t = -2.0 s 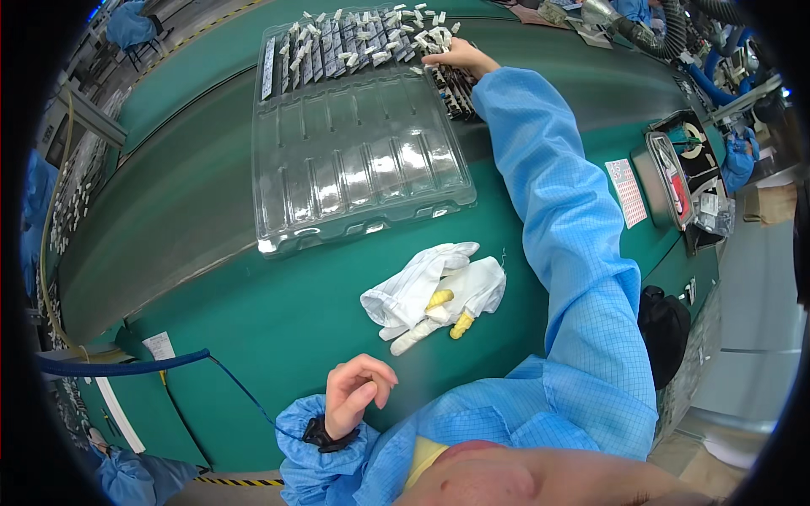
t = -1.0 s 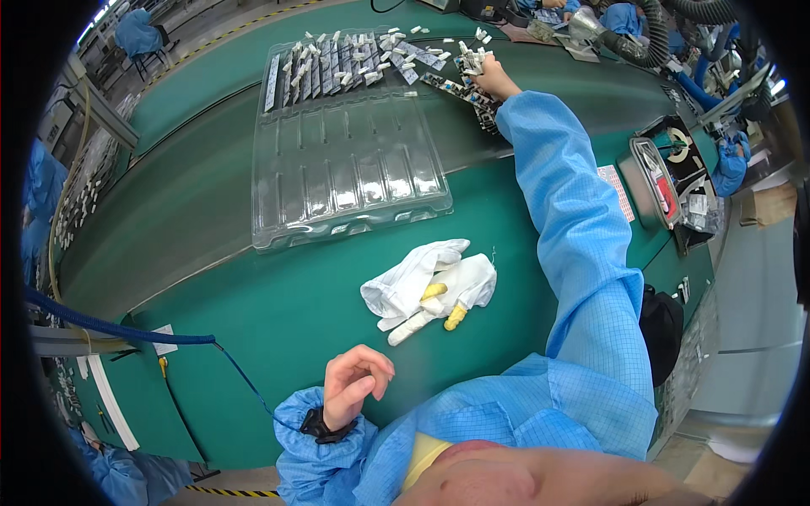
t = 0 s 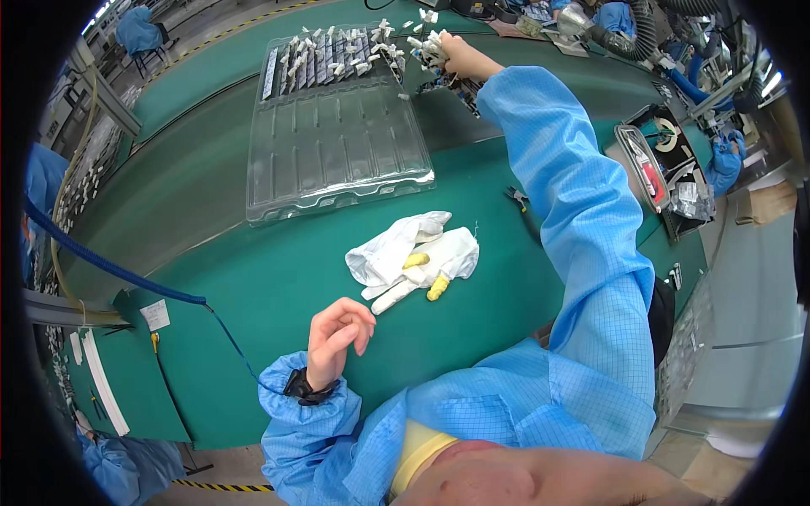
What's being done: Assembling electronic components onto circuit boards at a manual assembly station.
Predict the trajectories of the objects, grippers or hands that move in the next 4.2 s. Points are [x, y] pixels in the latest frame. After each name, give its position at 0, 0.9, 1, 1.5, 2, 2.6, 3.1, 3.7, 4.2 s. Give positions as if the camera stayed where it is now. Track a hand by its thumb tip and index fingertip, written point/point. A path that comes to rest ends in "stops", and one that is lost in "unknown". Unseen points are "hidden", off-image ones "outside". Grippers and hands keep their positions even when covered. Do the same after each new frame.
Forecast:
bunch of circuit boards with white connectors: [449, 70] [410, 59] [416, 55] [445, 57] [445, 59] [551, 69] [570, 75] [572, 96] [574, 110]
left hand: [354, 325]/[369, 321] [351, 325]/[367, 318] [352, 324]/[365, 319] [438, 167]/[439, 149] [433, 136]/[426, 134] [430, 149]/[423, 148] [431, 81]/[373, 87] [379, 71]/[362, 67] [391, 69]/[374, 63]
right hand: [443, 66]/[440, 44] [400, 47]/[394, 36] [416, 46]/[408, 33] [438, 50]/[438, 30] [441, 57]/[433, 35] [534, 37]/[528, 12] [570, 66]/[565, 52] [571, 96]/[564, 67] [577, 118]/[570, 81]

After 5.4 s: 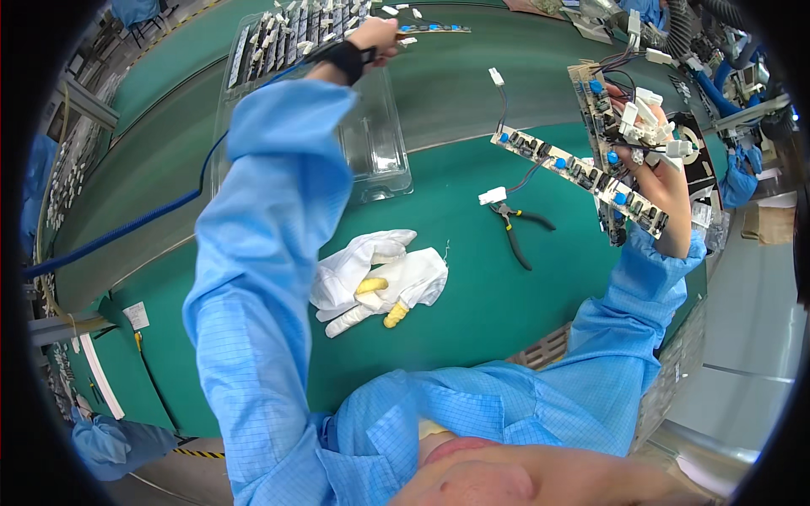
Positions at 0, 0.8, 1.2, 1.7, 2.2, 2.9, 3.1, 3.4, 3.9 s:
bunch of circuit boards with white connectors: [613, 142] [614, 132] [556, 178] [377, 307] [383, 305] [376, 296] [390, 307] stops
single circuit board strip with wires: [430, 28] [374, 111] [385, 125] stops
white glove with yellow thumb cot: [354, 264] [354, 264] [380, 268] [182, 346] stops
white glove with yellow thumb cot: [402, 285] [402, 285] [414, 286] [222, 321] [223, 331] stops
left hand: [398, 21]/[400, 39] [397, 166]/[381, 157] [379, 295]/[381, 267] [227, 338]/[192, 322] [370, 352]/[364, 329] [357, 361]/[347, 356] [358, 353]/[362, 346] [362, 351]/[360, 346] [343, 395]/[346, 391]
right hand: [618, 155]/[630, 96] [611, 138]/[610, 95] [560, 198]/[554, 150] [398, 311]/[346, 308] [402, 336]/[357, 331] [378, 299]/[343, 303] [404, 335]/[343, 325] [435, 310]/[370, 289] [457, 333]/[402, 300]

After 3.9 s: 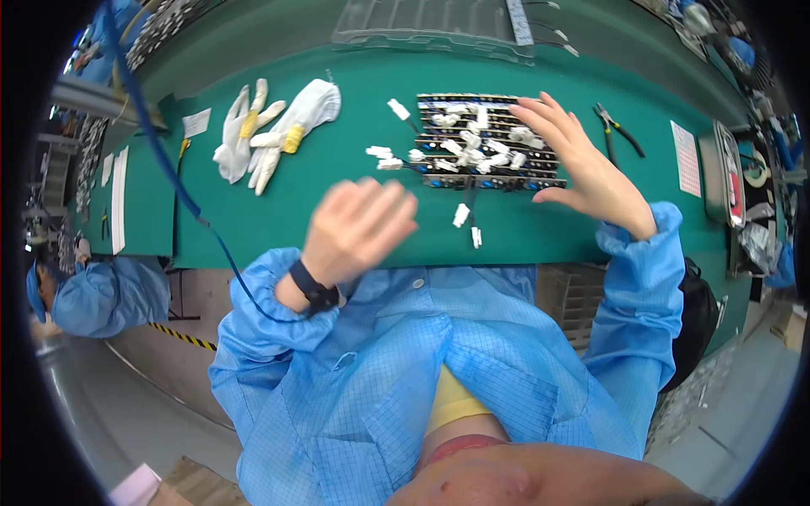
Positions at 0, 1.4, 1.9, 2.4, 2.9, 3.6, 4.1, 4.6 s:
left hand: [399, 219]/[410, 201] [346, 407]/[351, 407] [353, 367]/[344, 369] [311, 264]/[306, 279] [267, 212]/[248, 261] [229, 307]/[326, 303] [226, 371]/[327, 408] [277, 452]/[406, 432]
right hand: [546, 198]/[518, 111] [474, 329]/[470, 312] [463, 306]/[460, 286] [451, 301]/[451, 309] [454, 361]/[458, 344] [444, 388]/[437, 370] [442, 393]/[452, 384] [427, 423]/[422, 408]

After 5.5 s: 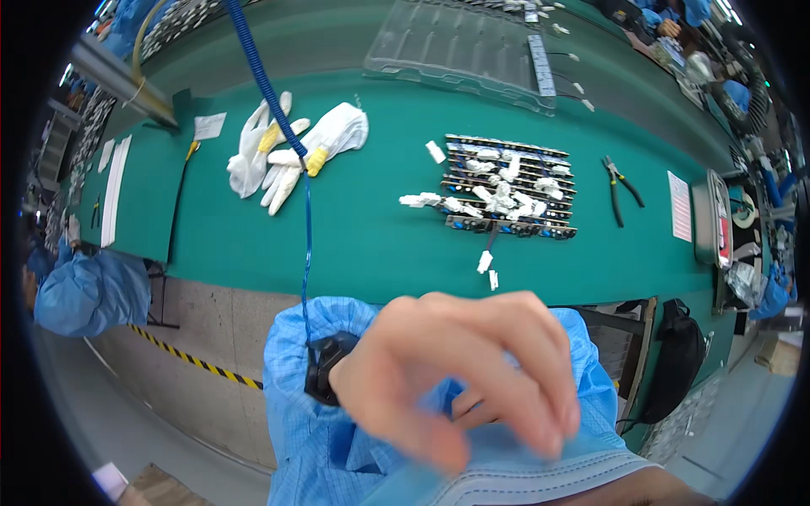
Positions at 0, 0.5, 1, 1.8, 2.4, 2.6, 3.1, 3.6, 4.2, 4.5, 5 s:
white glove with yellow thumb cot: [256, 148] [256, 148] [255, 152] [259, 157] [257, 155] [259, 154] [200, 155] [317, 174] [323, 239] [336, 271] [341, 274]
left hand: [455, 470]/[525, 452] [223, 190]/[229, 158] [237, 185]/[243, 156] [237, 192]/[244, 161] [231, 187]/[234, 147] [232, 186]/[234, 152] [172, 167]/[186, 146] [266, 215]/[282, 165] [349, 254]/[296, 222] [317, 279]/[319, 266] [276, 281]/[304, 262]
right hand: [476, 457]/[464, 451] [493, 424]/[493, 401] [493, 412]/[493, 389] [504, 331]/[499, 325] [502, 290]/[503, 298] [504, 288]/[505, 298] [510, 300]/[507, 311] [450, 335]/[427, 293] [347, 262]/[356, 246] [352, 258]/[347, 243] [376, 257]/[365, 224]

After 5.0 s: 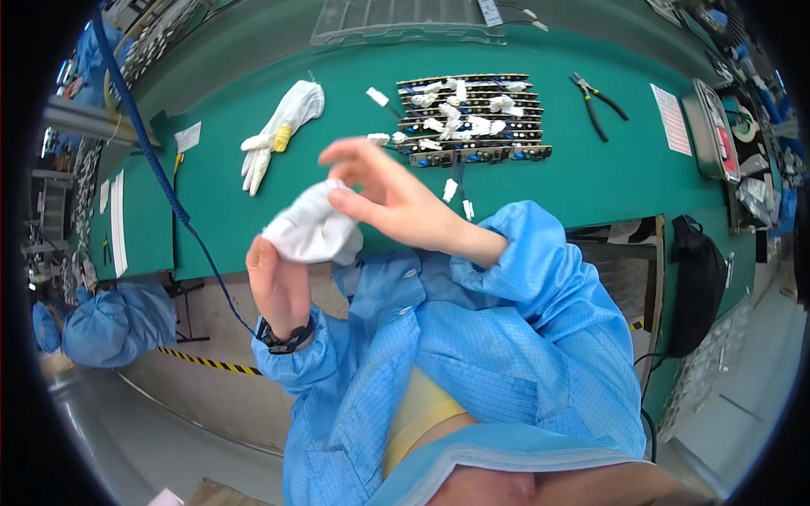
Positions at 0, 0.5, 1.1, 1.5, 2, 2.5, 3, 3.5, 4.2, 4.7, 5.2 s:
white glove with yellow thumb cot: [314, 226] [361, 207] [402, 172] [425, 169] [448, 154] [436, 158] [435, 193] [448, 167] [430, 183] [425, 186] [416, 218]
left hand: [255, 243]/[278, 221] [404, 279]/[399, 276] [456, 271]/[456, 276] [475, 285]/[473, 282] [434, 221]/[421, 223] [441, 257]/[414, 243] [434, 188]/[419, 193] [408, 188]/[388, 210] [380, 186]/[368, 207] [394, 206]/[379, 222] [382, 192]/[363, 214]
right hand: [333, 199]/[320, 172] [351, 245]/[337, 191] [351, 158]/[352, 85] [439, 105]/[346, 85] [554, 77]/[405, 28] [493, 105]/[400, 46] [408, 142]/[351, 127] [377, 145]/[421, 66] [369, 182]/[365, 120] [360, 173]/[357, 103] [368, 221]/[341, 187]

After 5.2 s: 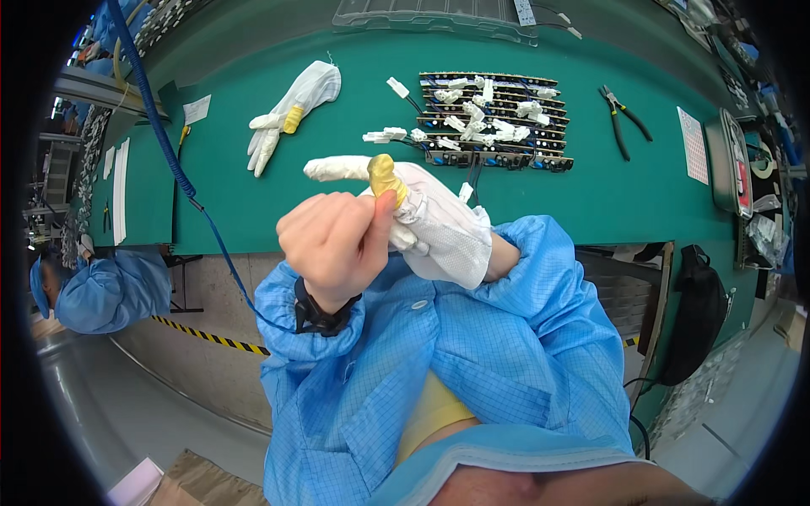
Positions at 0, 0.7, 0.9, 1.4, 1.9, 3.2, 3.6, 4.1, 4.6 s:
white glove with yellow thumb cot: [428, 221] [476, 220] [494, 230] [401, 150] [379, 183] [348, 261] [348, 278] [401, 221] [410, 221]
white glove with yellow thumb cot: [294, 109] [294, 109] [310, 90] [296, 146] [292, 164] [284, 165] [271, 187] [261, 193] [274, 181]
left hand: [394, 191]/[372, 212] [394, 210]/[378, 207] [314, 88]/[309, 84] [266, 130]/[278, 116] [327, 211]/[326, 185] [300, 123]/[283, 80] [249, 148]/[272, 105] [351, 176]/[268, 126] [358, 174]/[213, 159]
right hand: [376, 218]/[351, 179] [398, 218]/[420, 127] [452, 254]/[444, 136] [327, 149]/[320, 71] [329, 167]/[323, 141] [314, 255]/[319, 254] [308, 282]/[294, 268] [336, 244]/[344, 206] [367, 237]/[369, 225]

